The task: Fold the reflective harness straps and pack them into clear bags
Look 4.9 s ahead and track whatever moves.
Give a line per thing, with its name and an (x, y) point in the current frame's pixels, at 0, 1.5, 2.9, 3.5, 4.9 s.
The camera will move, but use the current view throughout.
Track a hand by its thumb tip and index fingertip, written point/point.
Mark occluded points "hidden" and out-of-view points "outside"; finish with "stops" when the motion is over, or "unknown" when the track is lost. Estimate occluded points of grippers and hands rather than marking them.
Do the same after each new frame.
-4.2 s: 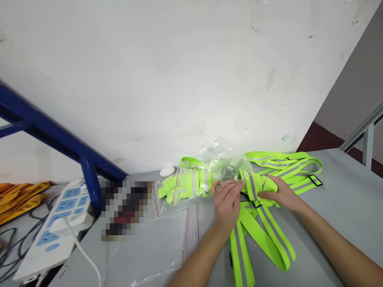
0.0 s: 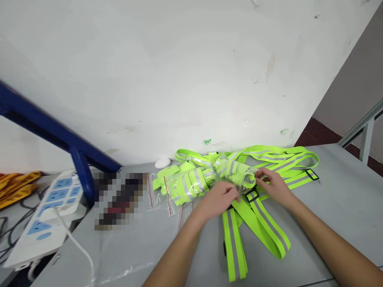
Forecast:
folded neon reflective harness: (237, 173) (250, 167) (244, 168) (238, 169) (243, 170)
clear zip bag: (232, 171) (247, 166) (243, 167) (237, 169) (241, 171)
left hand: (236, 191)/(228, 201) (243, 183)/(244, 183) (246, 193)/(245, 199) (235, 190)/(234, 194) (230, 181)/(231, 185)
right hand: (254, 179)/(255, 180) (258, 180)/(259, 186) (259, 182)/(250, 173) (245, 189)/(243, 178) (244, 192)/(248, 200)

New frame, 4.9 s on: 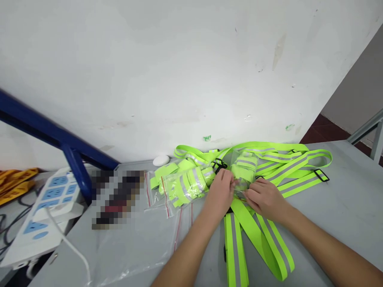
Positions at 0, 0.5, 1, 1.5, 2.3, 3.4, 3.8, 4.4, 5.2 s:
folded neon reflective harness: (245, 169) (240, 169) (244, 169) (248, 170) (242, 167) (243, 177) (248, 179) (249, 178) (242, 177)
clear zip bag: (244, 171) (240, 172) (244, 172) (247, 171) (242, 170) (243, 179) (248, 180) (249, 180) (243, 177)
left hand: (231, 181)/(233, 185) (225, 189)/(229, 192) (236, 193)/(240, 187) (232, 184)/(236, 191) (230, 188)/(234, 185) (236, 181)/(238, 169) (242, 187)/(245, 176) (240, 182)/(245, 183) (239, 182)/(234, 178)
right hand: (247, 193)/(251, 202) (259, 185)/(259, 194) (260, 188)/(263, 194) (255, 194)/(259, 199) (255, 182)/(260, 189) (256, 191)/(251, 193) (265, 187)/(263, 190) stops

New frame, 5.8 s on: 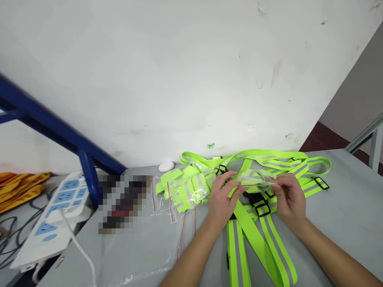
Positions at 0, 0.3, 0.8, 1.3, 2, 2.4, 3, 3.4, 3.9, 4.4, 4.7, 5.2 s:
folded neon reflective harness: (254, 180) (258, 181) (259, 180) (262, 184) (256, 184) (256, 182) (256, 184) (257, 184) (257, 184) (257, 185) (259, 184) (259, 182)
left hand: (243, 187)/(241, 186) (246, 186)/(247, 188) (253, 190)/(255, 196) (257, 196)/(259, 203) (243, 186)/(247, 187) (252, 187)/(252, 189) (252, 189)/(255, 190) (255, 192)/(258, 193) (251, 190)/(256, 191) (249, 189)/(253, 188) (246, 187)/(252, 188) (251, 188)/(254, 188)
right hand: (276, 185)/(275, 188) (281, 180)/(283, 180) (257, 192)/(257, 187) (259, 191)/(263, 185) (274, 177)/(274, 180) (275, 178)/(273, 182) (269, 185)/(267, 187) (266, 188)/(266, 191) (265, 188)/(265, 190) (264, 190)/(265, 193) (266, 187)/(265, 188) (268, 187)/(265, 192)

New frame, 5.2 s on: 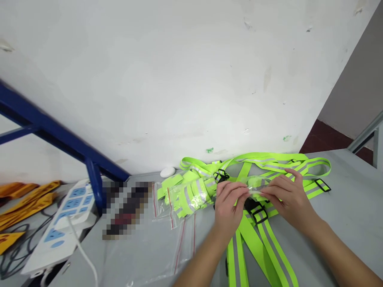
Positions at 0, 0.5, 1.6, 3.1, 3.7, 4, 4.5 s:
folded neon reflective harness: (256, 186) (257, 186) (254, 195) (192, 178) (175, 186) (178, 187) (178, 189)
clear zip bag: (256, 187) (257, 187) (256, 194) (191, 179) (176, 186) (178, 187) (179, 189)
left hand: (248, 192)/(250, 192) (250, 197)/(257, 197) (241, 188)/(243, 193) (155, 185)/(156, 196) (179, 190)/(175, 177) (190, 196)/(177, 179) (193, 195)/(180, 180)
right hand: (265, 190)/(262, 196) (264, 193)/(261, 201) (269, 190)/(274, 187) (201, 167)/(212, 162) (182, 197)/(174, 180) (190, 196)/(176, 180) (190, 198)/(178, 181)

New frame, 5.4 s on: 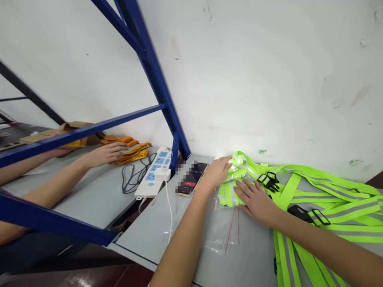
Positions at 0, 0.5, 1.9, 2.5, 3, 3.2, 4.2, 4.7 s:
neon reflective harness with black buckles: (297, 227) (297, 227) (296, 224) (297, 223) (309, 223) stops
left hand: (231, 164)/(234, 157) (240, 176)/(239, 163) (277, 188)/(280, 187) (279, 186)/(275, 179) (297, 196)/(299, 184) (298, 190)/(299, 187) (299, 190)/(279, 178) (301, 193)/(295, 184)
right hand: (240, 203)/(233, 188) (257, 204)/(250, 182) (304, 227)/(309, 207) (309, 217)/(306, 204) (321, 206)/(317, 200) (318, 207)/(316, 203) (313, 209)/(313, 208) (316, 207)/(316, 206)

